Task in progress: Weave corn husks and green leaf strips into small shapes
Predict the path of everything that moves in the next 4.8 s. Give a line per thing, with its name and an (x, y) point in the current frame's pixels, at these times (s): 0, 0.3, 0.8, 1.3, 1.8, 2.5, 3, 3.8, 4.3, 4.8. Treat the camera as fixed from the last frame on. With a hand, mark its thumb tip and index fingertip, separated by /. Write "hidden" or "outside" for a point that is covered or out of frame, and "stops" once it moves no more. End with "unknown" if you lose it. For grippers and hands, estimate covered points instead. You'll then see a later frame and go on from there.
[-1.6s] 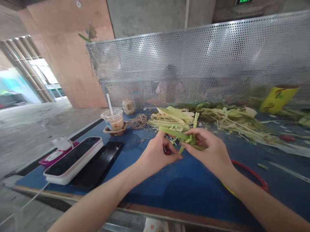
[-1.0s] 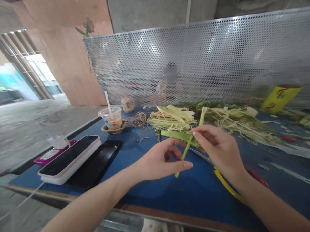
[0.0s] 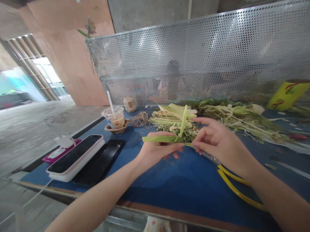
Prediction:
woven green corn husk strips: (180, 140) (182, 139) (185, 147) (189, 140) (195, 137) (186, 144) (178, 143) (180, 147) (183, 141) (189, 139)
left hand: (184, 146)/(179, 144) (180, 138)/(182, 139) (180, 138)/(181, 125) (179, 140)/(181, 127) (188, 160)/(182, 135) (194, 153)/(193, 156) (185, 147)/(182, 149) (176, 134)/(179, 128) (179, 138)/(180, 127) (182, 147)/(180, 130)
right hand: (191, 143)/(190, 122) (189, 149)/(184, 138) (175, 154)/(179, 152) (182, 146)/(181, 145) (186, 138)/(188, 137) (186, 139)/(180, 134) (182, 151)/(176, 142) (181, 155)/(174, 143) (175, 148)/(176, 152) (180, 147)/(181, 144)

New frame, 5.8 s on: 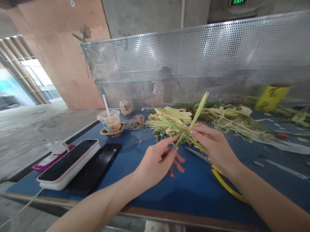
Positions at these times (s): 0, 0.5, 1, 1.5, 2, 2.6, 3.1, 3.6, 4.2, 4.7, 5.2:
woven green corn husk strips: (187, 134) (177, 145) (180, 152) (175, 138) (181, 158) (178, 149) (175, 145) (174, 148) (175, 147) (182, 157) (178, 148)
left hand: (177, 150)/(177, 137) (182, 152)/(181, 149) (186, 154)/(184, 161) (172, 145)/(176, 134) (177, 156)/(186, 136) (177, 152)/(181, 150) (175, 145)/(179, 147) (178, 147)/(175, 152) (175, 141)/(173, 159) (184, 154)/(184, 161) (172, 139)/(173, 127)
right hand: (187, 133)/(184, 133) (181, 143)/(179, 144) (184, 144)/(187, 154) (189, 151)/(181, 144) (180, 163)/(171, 149) (180, 153)/(182, 157) (180, 149)/(179, 135) (184, 162)/(175, 161) (215, 128)/(191, 139) (184, 143)/(187, 153) (176, 156)/(174, 142)

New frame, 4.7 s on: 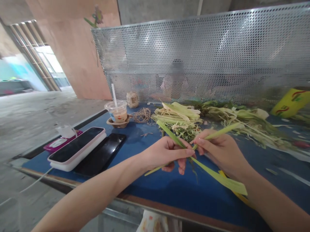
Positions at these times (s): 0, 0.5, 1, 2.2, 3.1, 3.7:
woven green corn husk strips: (191, 153) (186, 145) (191, 139) (195, 139) (180, 133) (180, 137)
left hand: (194, 151)/(192, 158) (181, 135)/(182, 122) (182, 140)/(187, 131) (185, 147)/(191, 138) (182, 135)/(189, 134) (184, 140)/(185, 136)
right hand: (194, 140)/(196, 151) (185, 153)/(183, 138) (185, 143)/(185, 137) (190, 144)/(190, 137) (197, 145)/(221, 115) (191, 148)/(184, 144)

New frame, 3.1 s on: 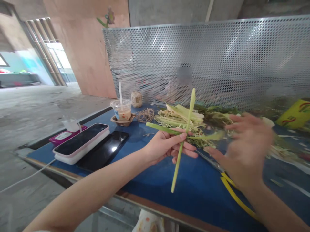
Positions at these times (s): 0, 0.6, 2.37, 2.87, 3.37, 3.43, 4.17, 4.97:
woven green corn husk strips: (185, 135) (184, 139) (184, 143) (181, 138) (185, 138) (186, 138) (185, 138) (186, 141)
left hand: (187, 137)/(193, 137) (189, 142)/(189, 139) (182, 143)/(185, 143) (184, 139)/(185, 140) (187, 141)/(188, 139) (187, 141)/(187, 138) (187, 143)/(183, 137) (185, 145)/(182, 139)
right hand: (202, 148)/(229, 120) (196, 151)/(189, 146) (196, 158)/(194, 161) (184, 158)/(174, 154) (198, 148)/(189, 148) (197, 148)/(190, 146) (195, 147)/(189, 146) (195, 143)/(212, 131)

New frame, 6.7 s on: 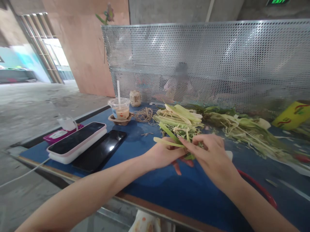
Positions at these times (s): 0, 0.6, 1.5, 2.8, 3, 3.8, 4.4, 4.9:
woven green corn husk strips: (184, 147) (186, 149) (185, 151) (190, 149) (190, 145) (194, 144) (194, 147) (193, 142)
left hand: (194, 151)/(193, 157) (193, 150)/(194, 157) (193, 148)/(189, 162) (190, 150)/(195, 156) (189, 148)/(194, 154) (180, 161)/(185, 159) (188, 154)/(199, 146) (187, 152)/(188, 150)
right hand: (195, 149)/(177, 140) (187, 147)/(178, 136) (200, 158)/(183, 152) (188, 156)/(187, 139) (190, 153)/(190, 138) (193, 152)/(201, 158) (195, 153)/(201, 163) (191, 153)/(198, 131)

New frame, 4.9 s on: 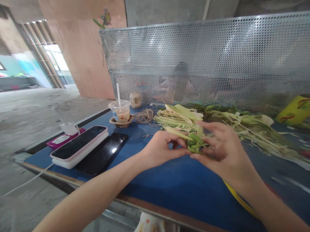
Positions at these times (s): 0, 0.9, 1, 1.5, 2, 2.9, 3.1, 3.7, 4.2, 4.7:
woven green corn husk strips: (194, 142) (207, 138) (205, 138) (188, 145) (190, 147) (187, 146) (188, 145) (199, 140) (186, 144) (181, 143)
left hand: (188, 153)/(190, 151) (191, 171)/(192, 133) (192, 172)/(195, 137) (194, 151)/(194, 141) (195, 149)/(192, 150) (180, 134)/(182, 123) (181, 132)/(181, 122) (189, 148)/(190, 133) (190, 152)/(188, 146) (188, 148)/(183, 145)
right hand: (193, 153)/(199, 130) (205, 136)/(211, 119) (200, 140)/(206, 123) (198, 143)/(198, 145) (205, 139)/(208, 144) (183, 150)/(179, 150) (185, 148)/(182, 150) (193, 141)/(194, 136) (188, 150)/(186, 132) (197, 150)/(199, 158)

